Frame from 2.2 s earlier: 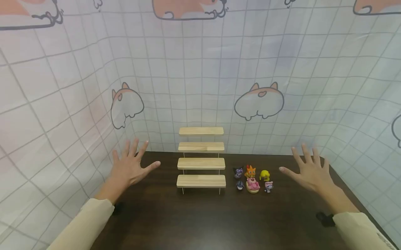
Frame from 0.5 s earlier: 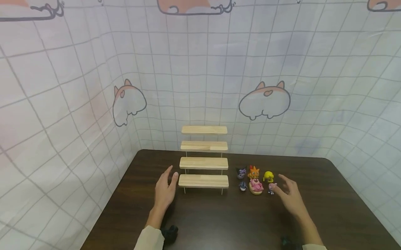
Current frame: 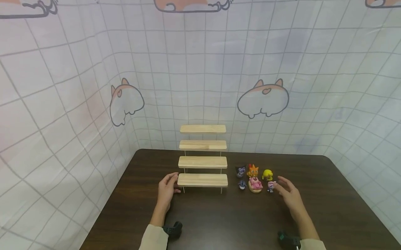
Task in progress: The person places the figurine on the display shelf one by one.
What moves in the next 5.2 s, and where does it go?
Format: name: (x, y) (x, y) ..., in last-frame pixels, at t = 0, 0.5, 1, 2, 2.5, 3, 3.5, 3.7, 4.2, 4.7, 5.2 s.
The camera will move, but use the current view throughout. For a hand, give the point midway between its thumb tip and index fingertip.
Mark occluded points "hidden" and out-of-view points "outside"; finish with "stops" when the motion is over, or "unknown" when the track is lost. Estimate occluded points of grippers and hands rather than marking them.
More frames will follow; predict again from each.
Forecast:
small purple and white figurine with pink hat: (271, 186) (271, 186) (271, 186) (271, 186) (271, 185) (270, 182) (264, 178) (259, 176) (243, 175) (220, 176) (202, 178)
right hand: (273, 178) (270, 179) (268, 181) (268, 181) (268, 180) (266, 177) (261, 172) (256, 171) (240, 171) (218, 172) (202, 173)

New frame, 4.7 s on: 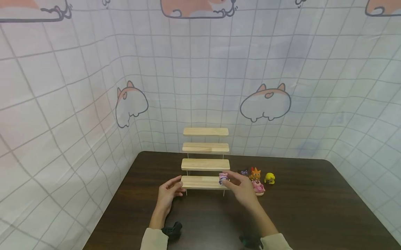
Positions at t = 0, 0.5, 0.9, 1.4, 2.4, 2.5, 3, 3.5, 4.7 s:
small purple and white figurine with pink hat: (223, 178) (205, 180) (199, 179) (193, 178) (188, 178) stops
right hand: (221, 175) (205, 175) (199, 175) (193, 173) (188, 173) (188, 173) (188, 173) (189, 173) (234, 174)

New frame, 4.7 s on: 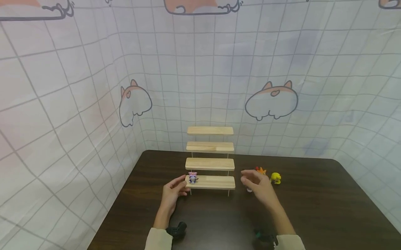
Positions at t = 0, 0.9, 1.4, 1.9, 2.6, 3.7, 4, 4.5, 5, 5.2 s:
pink bear figurine on round base: (263, 188) (263, 188) (262, 187) (263, 187) (261, 187) (264, 186) (264, 185) (264, 182) (260, 180) (257, 179)
right hand: (239, 174) (264, 175) (261, 182) (259, 184) (259, 184) (261, 184) (262, 182) (262, 180) (259, 177) (256, 176)

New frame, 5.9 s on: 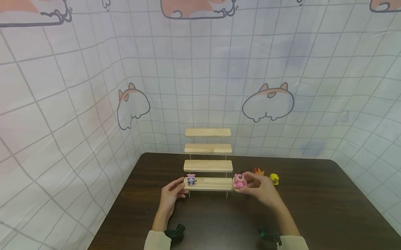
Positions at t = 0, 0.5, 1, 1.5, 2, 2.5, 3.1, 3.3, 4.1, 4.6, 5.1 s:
pink bear figurine on round base: (239, 182) (228, 186) (219, 187) (213, 185) (210, 182) (209, 182) stops
right hand: (239, 179) (227, 184) (218, 184) (213, 182) (210, 180) (209, 180) (209, 180) (209, 179) (209, 179) (210, 178) (213, 181)

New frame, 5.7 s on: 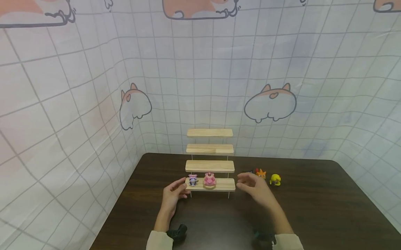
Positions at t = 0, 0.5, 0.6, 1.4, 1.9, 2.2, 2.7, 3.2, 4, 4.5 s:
small dark blue and white figurine: (250, 189) (250, 189) (250, 189) (249, 188) (249, 187) (249, 187) (250, 187) (249, 187) (247, 180) (242, 180)
right hand: (235, 179) (248, 175) (249, 176) (247, 184) (247, 185) (247, 186) (247, 185) (246, 184) (244, 178) (240, 177)

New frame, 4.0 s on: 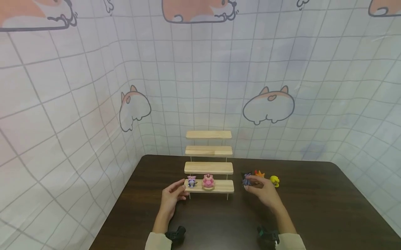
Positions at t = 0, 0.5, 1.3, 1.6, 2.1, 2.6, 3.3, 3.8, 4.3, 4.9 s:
small dark blue and white figurine: (246, 182) (241, 181) (230, 182) (227, 183) stops
right hand: (243, 180) (238, 179) (228, 180) (226, 180) (224, 180) (223, 181) (223, 180) (222, 179) (223, 179) (235, 187)

